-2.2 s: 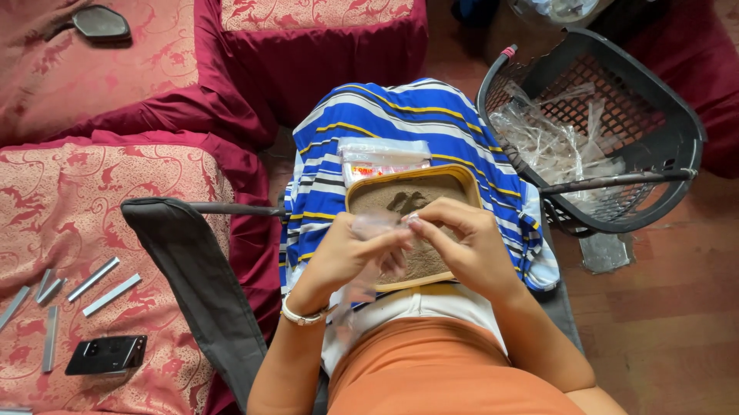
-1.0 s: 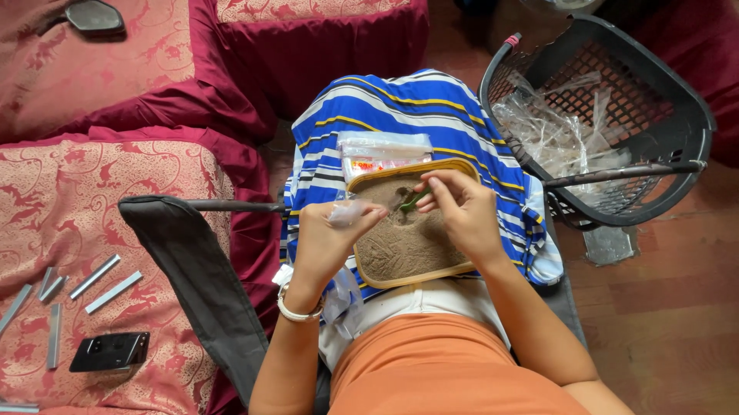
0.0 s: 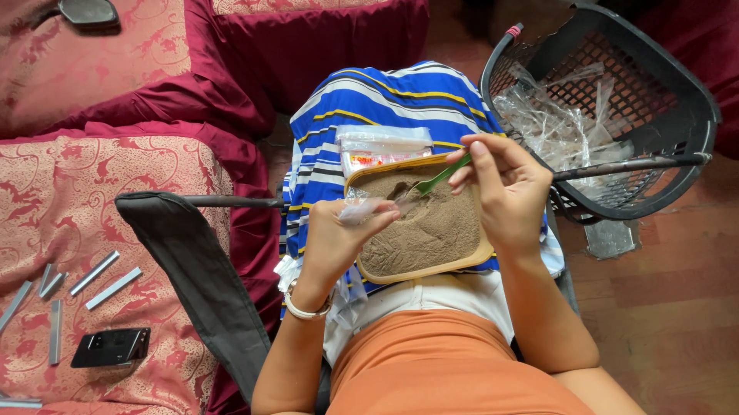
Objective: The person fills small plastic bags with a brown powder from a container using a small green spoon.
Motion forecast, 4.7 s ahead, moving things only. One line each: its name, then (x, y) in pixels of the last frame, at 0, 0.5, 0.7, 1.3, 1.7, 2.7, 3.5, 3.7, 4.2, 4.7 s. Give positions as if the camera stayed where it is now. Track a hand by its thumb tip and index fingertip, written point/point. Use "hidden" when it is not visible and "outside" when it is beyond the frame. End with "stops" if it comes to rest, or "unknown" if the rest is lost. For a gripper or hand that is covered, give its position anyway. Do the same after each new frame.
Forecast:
small green spoon: (442, 175) (444, 169) (420, 202) (427, 203) (435, 205) stops
bunch of clear plastic bags: (354, 212) (351, 210) (335, 210) (352, 220) (382, 262) (357, 227) (348, 215) (344, 225) (289, 256) (351, 290)
small clear plastic bag: (404, 201) (398, 196) (379, 188) (394, 216) (421, 233) (399, 191) (407, 192) (464, 165) (647, 56) hidden
left hand: (400, 214)/(395, 200) (394, 204)/(393, 192) (384, 199)/(386, 189) (406, 236)/(398, 208) (421, 282)/(432, 273) (389, 240)/(390, 254) (396, 226)/(392, 211) (391, 238)/(390, 210) (328, 270)/(329, 263) (354, 301)/(342, 300)
right hand: (478, 143)/(465, 138) (502, 157)/(485, 160) (441, 193)/(428, 194) (406, 198)/(388, 198) (451, 190)/(413, 195) (389, 269)/(379, 223) (425, 170)/(422, 175) (490, 129)/(492, 145) (536, 221)/(540, 229) (480, 281)/(474, 277)

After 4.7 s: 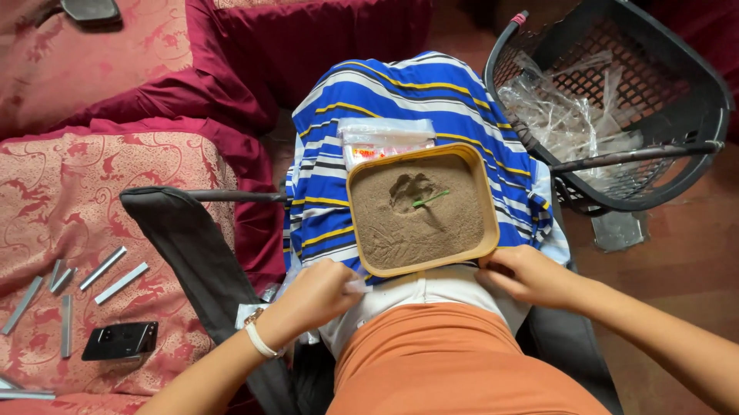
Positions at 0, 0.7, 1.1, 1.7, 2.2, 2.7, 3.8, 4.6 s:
bunch of clear plastic bags: (353, 286) (340, 292) (324, 306) (318, 318) (332, 308) (361, 298) (339, 226) (357, 214)
left hand: (357, 296)/(345, 296) (350, 302)/(345, 297) (332, 311)/(304, 308) (326, 333)/(300, 328) (343, 330)/(325, 328) (386, 308)/(397, 287) (361, 226)/(378, 250) (395, 228)/(400, 217)
right hand: (483, 275)/(476, 272) (495, 264)/(501, 272) (522, 296)/(542, 297) (543, 321)/(558, 322) (536, 328)/(548, 323) (477, 286)/(468, 279) (461, 228)/(454, 236) (403, 218)/(404, 226)

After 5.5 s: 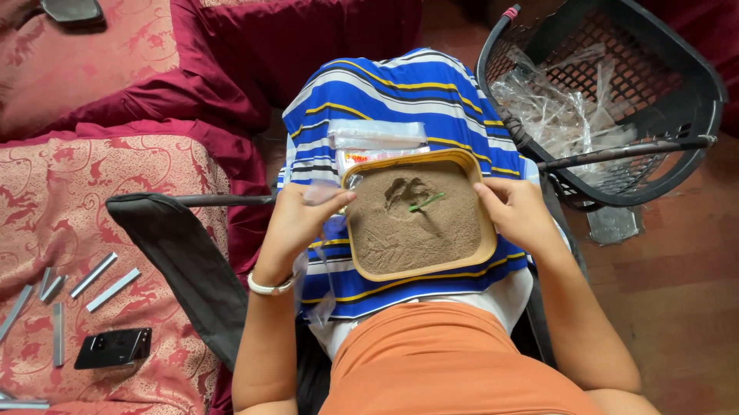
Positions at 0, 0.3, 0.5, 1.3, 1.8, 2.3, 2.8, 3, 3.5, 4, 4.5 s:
small green spoon: (425, 203) (425, 203) (425, 203) (425, 203) (416, 184) (410, 170) (406, 163) (428, 149) (432, 141) (427, 130) hidden
yellow container of brown powder: (418, 214) (416, 199) (414, 183) stops
bunch of clear plastic bags: (320, 194) (319, 172) (316, 161) (316, 181) (330, 187) (234, 146) (279, 173) (320, 171) (341, 179) (333, 180) (324, 182)
small clear plastic bag: (352, 183) (345, 163) (349, 145) (347, 163) (362, 180) (295, 107) (325, 161) (364, 170) (392, 167) (388, 162) (371, 176)
left hand: (356, 199)/(350, 194) (351, 170)/(344, 168) (347, 159)/(343, 155) (361, 174)/(353, 174) (370, 193)/(369, 185) (293, 115)/(288, 114) (333, 168)/(328, 166) (368, 175)/(362, 168) (387, 186)/(382, 173) (378, 169)/(378, 159) (383, 174)/(370, 170)
right hand: (482, 186)/(471, 184) (484, 169)/(472, 172) (485, 151)/(473, 156) (414, 127)/(409, 114) (367, 179)/(371, 180) (421, 160)/(410, 152) (425, 143)/(413, 135) (455, 125)/(443, 114) (470, 109)/(460, 95) (486, 124)/(466, 125) (373, 183)/(367, 164)

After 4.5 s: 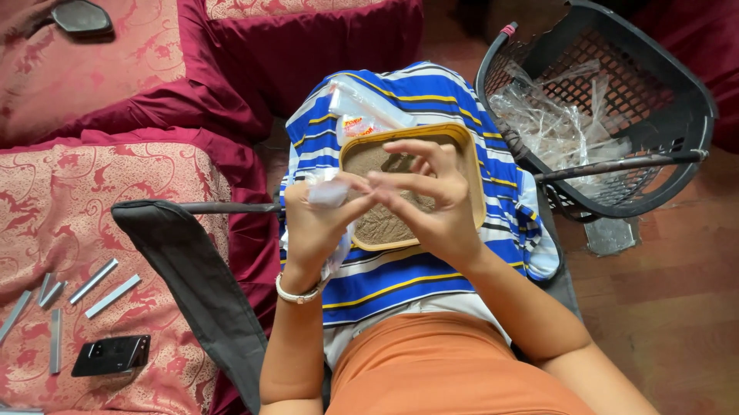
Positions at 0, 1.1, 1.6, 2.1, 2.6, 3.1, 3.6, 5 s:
small green spoon: hidden (413, 181) (413, 181) (413, 181) (413, 181) (413, 181) (413, 181) (449, 152)
bunch of clear plastic bags: (327, 190) (331, 220) (357, 225) (360, 211) (377, 218) (377, 219) (348, 207) (350, 205)
small clear plastic bag: (373, 184) (408, 220) (384, 204) (389, 204) (504, 158) hidden hidden hidden
small clear plastic bag: hidden hidden hidden hidden hidden hidden (395, 213) (402, 200)
left hand: (384, 183)/(372, 179) (365, 237)/(370, 248) (385, 235)/(376, 256) (400, 225)/(394, 219) (419, 238)/(419, 232) (412, 232)/(417, 239) (394, 206)/(391, 217) (393, 210)/(387, 198)
right hand: (376, 192)/(369, 173) (431, 169)/(414, 180) (377, 255)/(386, 236) (393, 209)/(400, 209) (532, 125)/(540, 144) (412, 221)/(417, 191) (405, 209)/(399, 208) (473, 132)/(464, 125)

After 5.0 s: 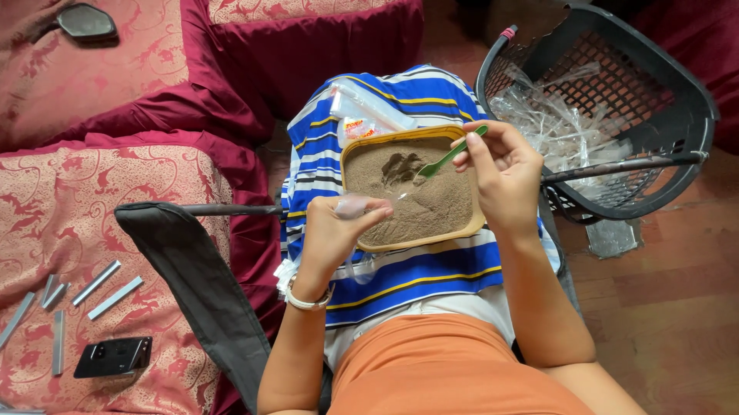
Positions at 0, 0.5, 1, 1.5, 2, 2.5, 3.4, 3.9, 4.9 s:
small green spoon: (450, 153) (405, 192) (417, 183) stops
bunch of clear plastic bags: (352, 206) (355, 207) (337, 202) (358, 222) (389, 261) (385, 247) (367, 223) (380, 214) (399, 233)
small clear plastic bag: (403, 201) (384, 208) (389, 202) (382, 216) (443, 214) (461, 177) (383, 201) (405, 200) hidden
left hand: (395, 211)/(388, 199) (403, 212)/(395, 207) (397, 209)/(390, 197) (418, 237)/(409, 214) (423, 279)/(430, 277) (426, 268)/(426, 269) (406, 220)/(382, 251) (424, 212)/(413, 217) (426, 257)/(402, 170)
right hand: (474, 134)/(465, 127) (425, 183)/(417, 179) (425, 172)/(413, 161) (393, 225)/(373, 216) (499, 136)/(470, 134) (422, 204)/(405, 207) (401, 225)/(408, 220) (420, 205)/(417, 200) (400, 245)/(401, 231)

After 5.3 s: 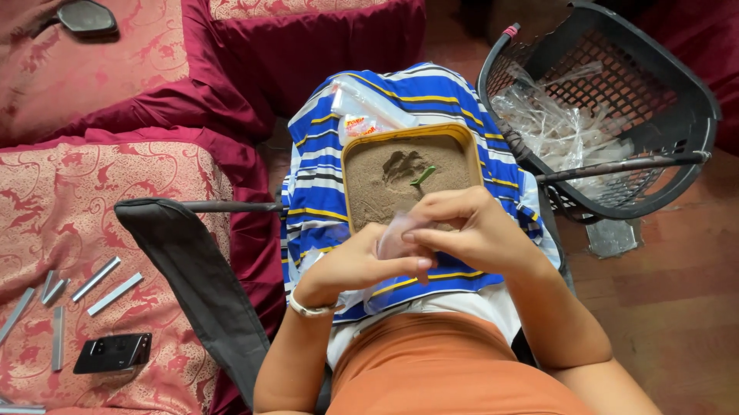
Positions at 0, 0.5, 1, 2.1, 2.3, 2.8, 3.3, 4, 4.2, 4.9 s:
small green spoon: (423, 176) (423, 176) (423, 176) (436, 158) (445, 164) (455, 160) (438, 171) hidden hidden (423, 186)
bunch of clear plastic bags: (394, 239) (385, 213) (334, 195) (347, 200) (353, 201) (364, 202) (354, 198) (366, 211) (373, 221) (350, 219)
small clear plastic bag: hidden hidden (380, 247) (385, 215) (388, 216) (404, 207) (389, 221) (396, 242) (396, 240) (425, 238)
left hand: (430, 265)/(433, 260) (412, 225)/(405, 256) (365, 185)/(369, 217) (393, 212)/(387, 201) (394, 209)/(391, 200) (404, 210)/(398, 198) (403, 206)/(401, 195) (423, 239)/(407, 223) (419, 244)/(412, 236) (398, 240)/(411, 237)
right hand: (409, 233)/(404, 241) (412, 208)/(410, 211) (404, 248)/(406, 255) (446, 148)/(436, 143) (455, 149)/(448, 145) (475, 137)/(470, 130) (472, 161)/(461, 163) (419, 195)/(404, 189) (396, 237)/(375, 235) (454, 189)/(431, 199)

